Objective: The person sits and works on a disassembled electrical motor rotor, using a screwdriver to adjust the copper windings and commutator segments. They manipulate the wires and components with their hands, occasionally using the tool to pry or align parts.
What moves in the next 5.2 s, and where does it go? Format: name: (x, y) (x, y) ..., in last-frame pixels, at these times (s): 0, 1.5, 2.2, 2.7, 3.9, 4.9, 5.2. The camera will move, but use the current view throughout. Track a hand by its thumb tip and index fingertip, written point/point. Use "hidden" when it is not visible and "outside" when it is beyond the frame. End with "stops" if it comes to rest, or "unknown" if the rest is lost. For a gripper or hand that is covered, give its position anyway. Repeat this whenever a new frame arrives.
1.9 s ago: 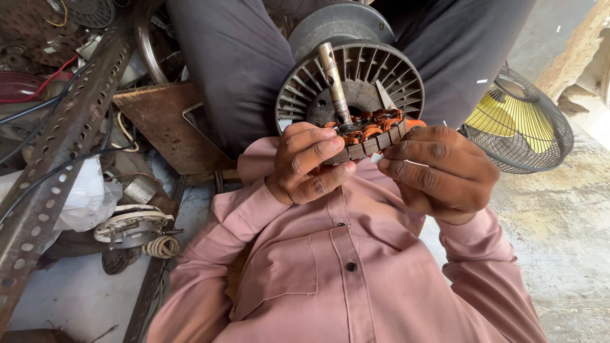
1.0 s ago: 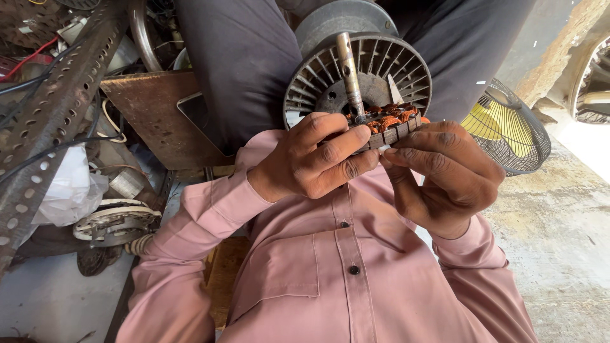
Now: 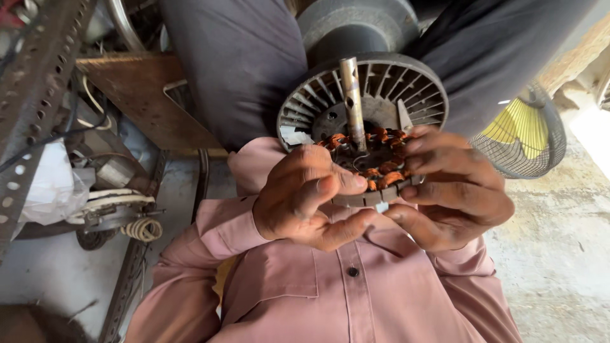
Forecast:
motor rotor with copper windings and shaft: (367, 166) (390, 149) stops
small white insulation paper strip: hidden (305, 117) (331, 177) (367, 223) (379, 226) (376, 221) (372, 206)
left hand: (373, 212)/(330, 172) (304, 120)/(302, 103) (332, 183)/(324, 179) (368, 239)/(360, 224) (373, 235)/(376, 223) (379, 228)/(371, 224) (376, 220)/(369, 215)
right hand: (396, 208)/(411, 193) (460, 198)/(475, 188) (378, 204)/(389, 198) (376, 223)/(375, 216) (375, 218)/(385, 214) (382, 221)/(387, 209) (381, 203)/(388, 193)

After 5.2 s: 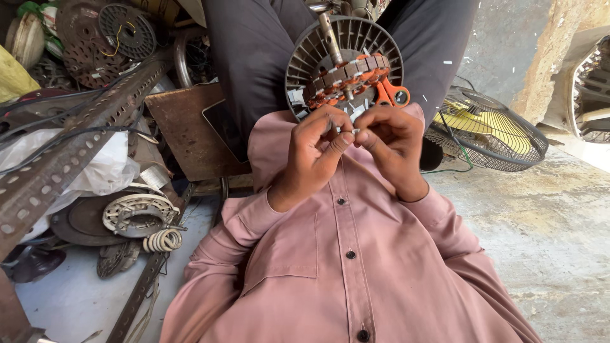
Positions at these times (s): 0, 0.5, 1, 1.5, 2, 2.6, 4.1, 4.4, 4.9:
motor rotor with copper windings and shaft: (346, 80) (346, 80) (352, 77) (347, 77) (346, 77) (343, 79) (337, 59) (337, 66) (336, 74)
small white insulation paper strip: (351, 131) (363, 104) (377, 74) (355, 84) (354, 81) (350, 82) (351, 86) (355, 96) (354, 87)
left hand: (354, 133)/(348, 132) (362, 115)/(366, 98) (345, 99)/(349, 88) (350, 101)/(351, 88) (350, 103)/(349, 89) (346, 104)/(349, 90) (338, 87)/(326, 31) (347, 85)/(320, 31) (350, 92)/(328, 53)
right hand: (359, 133)/(362, 125) (369, 119)/(376, 112) (383, 78)/(381, 75) (370, 90)/(366, 79) (359, 81)/(361, 75) (353, 83)/(354, 75) (349, 87)/(348, 75) (356, 98)/(368, 83) (370, 105)/(377, 90)

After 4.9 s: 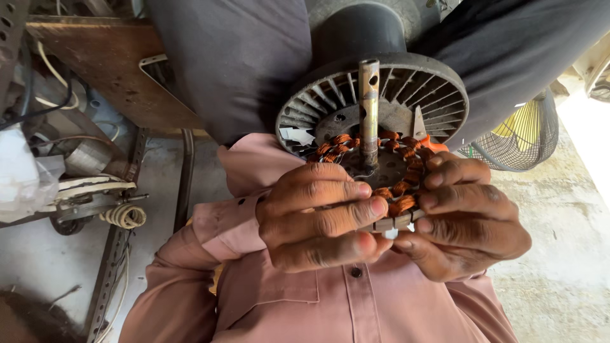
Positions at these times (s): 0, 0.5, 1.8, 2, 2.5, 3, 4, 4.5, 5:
motor rotor with copper windings and shaft: (372, 178) (367, 177) (403, 215) stops
small white insulation paper strip: hidden hidden (322, 138) (322, 141) (320, 171) (361, 253) (370, 275) (378, 258) (381, 253)
left hand: (381, 237)/(371, 238) (379, 230)/(370, 225) (313, 138)/(305, 131) (319, 144)/(305, 134) (309, 180)/(315, 166) (356, 272)/(353, 262) (364, 295)/(361, 273) (379, 279)/(373, 263) (381, 274)/(380, 268)
right hand: (401, 246)/(421, 224) (396, 241)/(419, 227) (483, 235)/(501, 239) (469, 239)/(485, 242) (407, 222)/(414, 225) (379, 244)/(371, 234) (375, 261)/(380, 265) (384, 254)/(388, 241) (388, 243)/(392, 228)

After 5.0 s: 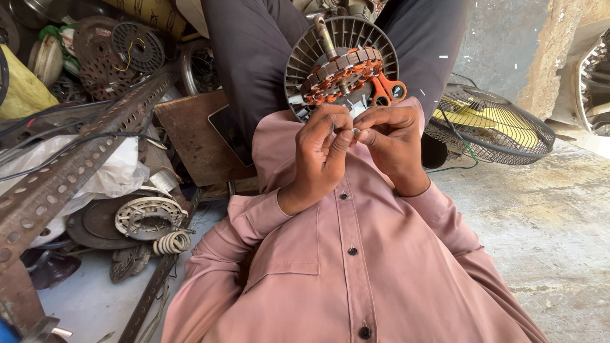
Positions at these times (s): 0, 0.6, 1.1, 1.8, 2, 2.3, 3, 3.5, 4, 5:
small white insulation paper strip: (355, 131) (360, 116) (361, 76) (350, 80) (348, 78) (348, 77) (352, 70) (343, 69) (343, 71) hidden
left hand: (351, 127)/(352, 130) (350, 105)/(348, 98) (335, 104)/(332, 90) (344, 105)/(345, 86) (343, 103)/(346, 85) (342, 97)/(345, 80) (341, 97)/(348, 89) (338, 98)/(343, 83) (343, 98)/(346, 82) (343, 104)/(344, 92)
right hand: (362, 135)/(362, 126) (368, 120)/(372, 111) (370, 74)/(371, 72) (359, 83)/(356, 72) (354, 79)/(355, 72) (355, 75)/(357, 72) (361, 63)/(364, 62) (350, 76)/(350, 66) (346, 80)/(345, 70) (385, 63)/(379, 70)

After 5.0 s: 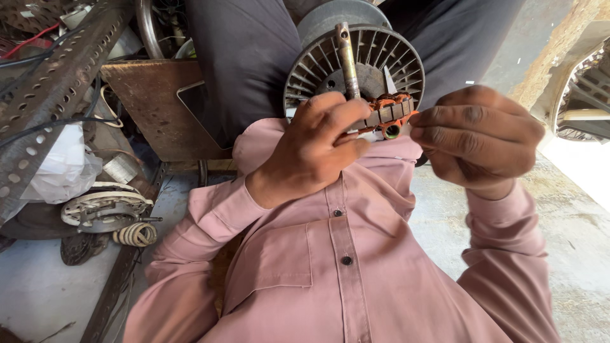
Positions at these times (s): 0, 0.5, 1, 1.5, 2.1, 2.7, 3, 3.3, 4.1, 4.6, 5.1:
motor rotor with copper windings and shaft: (366, 112) (366, 112) (366, 111) (365, 110) (367, 110) (352, 130) (372, 131) (381, 134) (377, 128) stops
small white insulation paper strip: hidden hidden hidden (385, 127) (388, 127) (396, 148) (400, 157) (404, 151) (392, 149) (393, 146) (390, 144)
left hand: (362, 146)/(367, 137) (359, 134)/(373, 133) (363, 136)/(375, 127) (356, 128)/(373, 124) (353, 135)/(366, 128) (354, 143)/(344, 124) (375, 143)/(373, 131) (380, 162)/(382, 135) (376, 150)/(377, 122) (380, 137)/(389, 125) (377, 141)/(380, 127)
right hand: (428, 126)/(420, 136) (390, 143)/(401, 138) (388, 144)/(401, 145) (402, 128)/(401, 132) (404, 128)/(403, 129) (391, 171)/(391, 172) (410, 157)/(415, 161) (410, 150)/(415, 154) (399, 148)/(402, 153) (398, 144)/(405, 148) (387, 145)/(398, 150)

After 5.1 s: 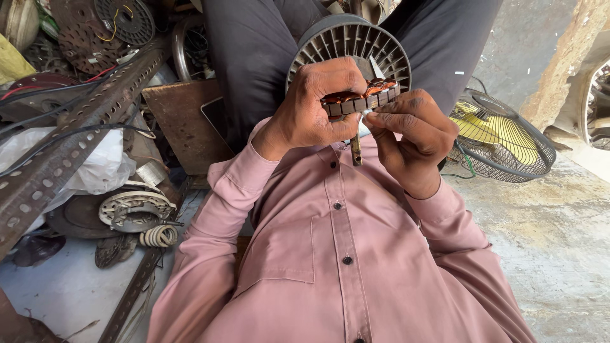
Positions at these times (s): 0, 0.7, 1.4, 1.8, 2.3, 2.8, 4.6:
motor rotor with copper windings and shaft: (354, 98) (352, 84) (349, 83) (348, 87) (345, 90) (346, 89) (350, 68)
left hand: (354, 113)/(355, 98) (364, 101)/(351, 79) (363, 101)/(358, 93) (357, 105)/(355, 94) (353, 109)/(356, 100) (354, 109)/(354, 97) (366, 84)/(348, 64)
right hand: (365, 117)/(372, 115) (372, 112)/(380, 110) (373, 118)/(391, 111) (371, 122)/(387, 104) (371, 130)/(381, 121) (374, 131)/(392, 118) unknown

